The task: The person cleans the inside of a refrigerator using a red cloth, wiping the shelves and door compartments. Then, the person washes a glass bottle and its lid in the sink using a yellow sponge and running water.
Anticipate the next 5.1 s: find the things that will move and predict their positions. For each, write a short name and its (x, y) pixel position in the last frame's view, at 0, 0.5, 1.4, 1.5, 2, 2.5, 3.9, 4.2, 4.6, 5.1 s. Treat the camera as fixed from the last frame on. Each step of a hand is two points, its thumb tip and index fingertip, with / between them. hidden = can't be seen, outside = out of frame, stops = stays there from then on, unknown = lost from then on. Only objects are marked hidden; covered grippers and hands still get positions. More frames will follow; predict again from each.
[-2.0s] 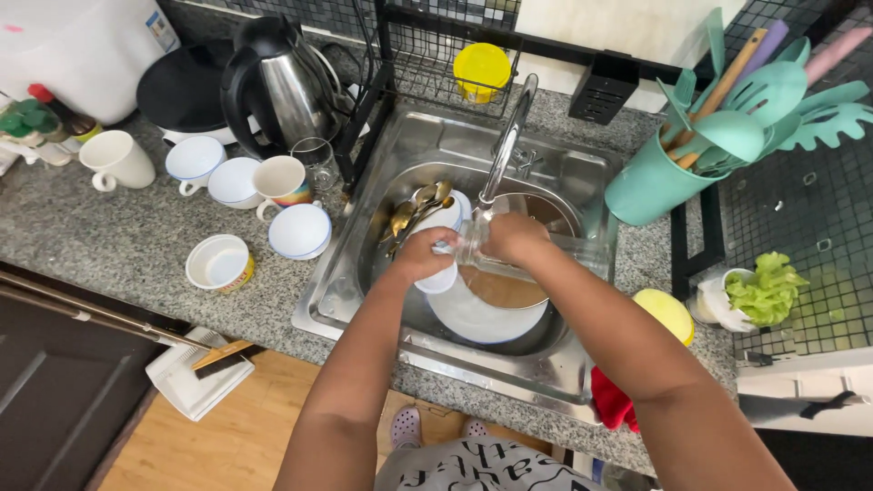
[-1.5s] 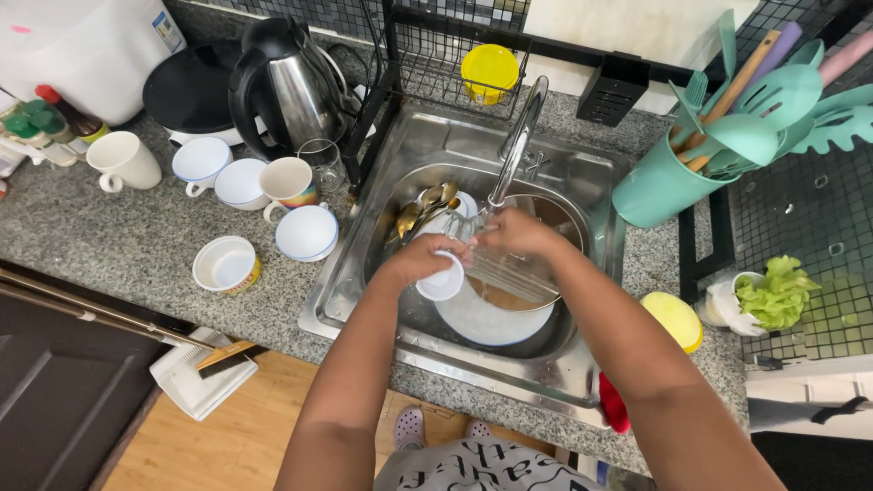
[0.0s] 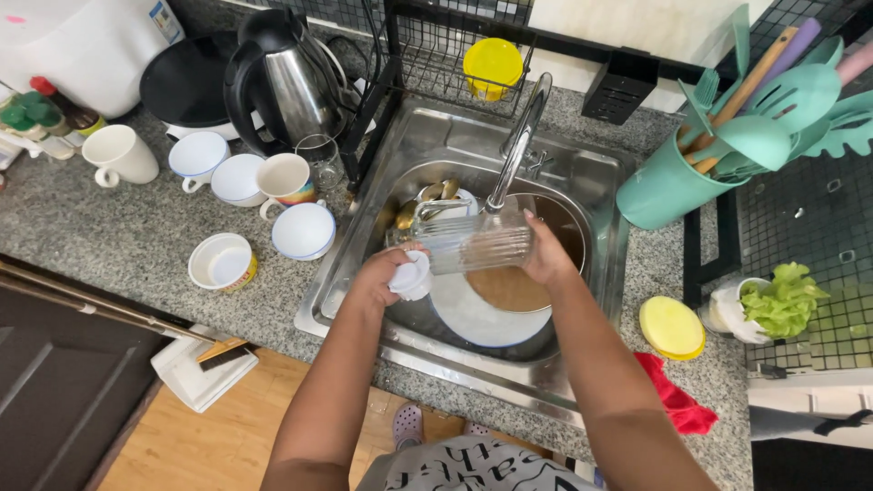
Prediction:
clear ribbed glass bottle: (472, 243) (471, 247) (514, 289) (511, 287) (517, 272) (527, 279) (590, 258) (533, 270) (498, 263) (489, 258)
white round bottle lid: (409, 276) (401, 272) (476, 270) (479, 267) (470, 251) (462, 240) (474, 254) (443, 255) (432, 286) (459, 304)
left hand: (411, 262)/(422, 248) (402, 257)/(418, 243) (487, 255)/(499, 255) (496, 255)/(501, 257) (480, 236)/(501, 222) (463, 224)/(455, 212) (481, 247)/(485, 234) (444, 247)/(451, 224) (439, 271)/(447, 235) (469, 291)/(461, 237)
right hand: (526, 213)/(504, 217) (531, 220)/(511, 222) (519, 234)/(522, 237) (521, 232)/(527, 247) (539, 223)/(543, 245) (528, 244)/(535, 249) (520, 257)/(547, 240) (503, 247)/(533, 243) (497, 219)/(506, 226) (514, 216)/(523, 228)

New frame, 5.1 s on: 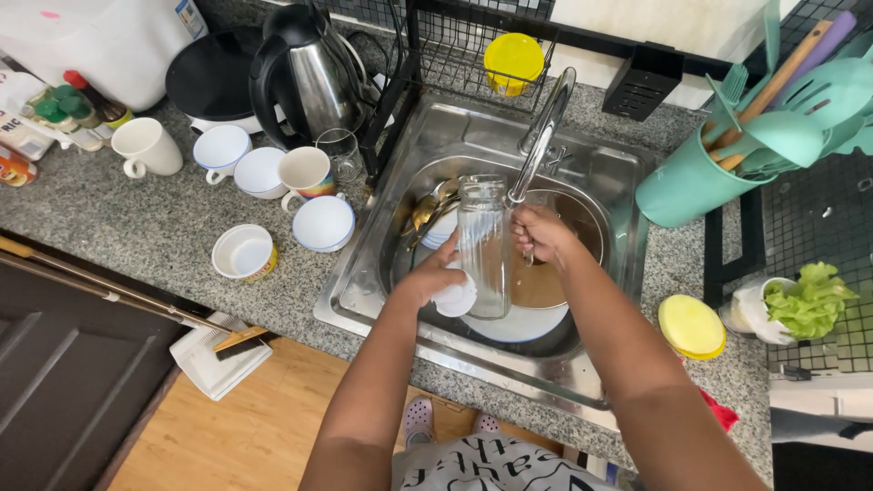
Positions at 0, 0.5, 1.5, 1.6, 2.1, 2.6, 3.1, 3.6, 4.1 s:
clear ribbed glass bottle: (484, 248) (541, 236) (539, 231) (533, 231) (502, 256) (476, 240) (485, 239) (486, 267) (491, 257)
white round bottle lid: (454, 293) (484, 250) (479, 211) (484, 202) (474, 217) (459, 236) (444, 255) (419, 276) (413, 274)
left hand: (463, 280)/(457, 227) (481, 237)/(499, 226) (486, 214)/(466, 197) (491, 203)/(473, 174) (484, 229)/(479, 212) (458, 243)/(469, 224) (480, 241)/(471, 237) (439, 242)/(444, 247) (422, 237)/(430, 245)
right hand: (510, 206)/(519, 219) (588, 190)/(594, 219) (601, 198)/(594, 231) (589, 202)/(586, 234) (530, 244)/(536, 259) (492, 235)/(500, 246) (491, 186)/(484, 183) (466, 208)/(449, 206) (517, 186)/(514, 188)

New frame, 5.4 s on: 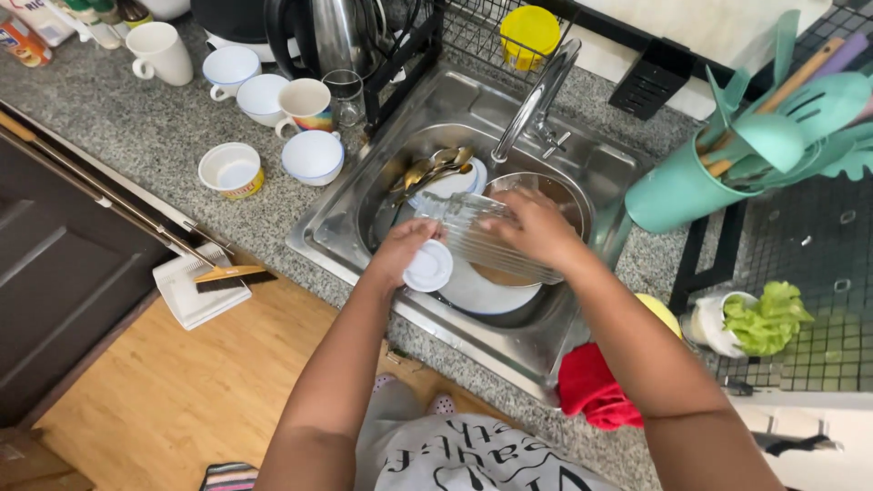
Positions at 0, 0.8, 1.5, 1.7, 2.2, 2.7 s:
clear ribbed glass bottle: (494, 237) (533, 266) (533, 274) (516, 286) (504, 277) (494, 252)
white round bottle lid: (427, 266) (441, 284) (441, 294) (435, 291) (428, 263) (457, 195)
left hand: (432, 223)/(441, 228) (448, 246)/(455, 250) (448, 254)/(454, 260) (445, 248)/(450, 257) (446, 227)/(447, 210) (440, 169)/(439, 176)
right hand: (485, 226)/(489, 195) (448, 235)/(472, 223) (455, 251)/(478, 235) (462, 249)/(485, 239) (515, 246)/(521, 262) (519, 252)/(520, 264)

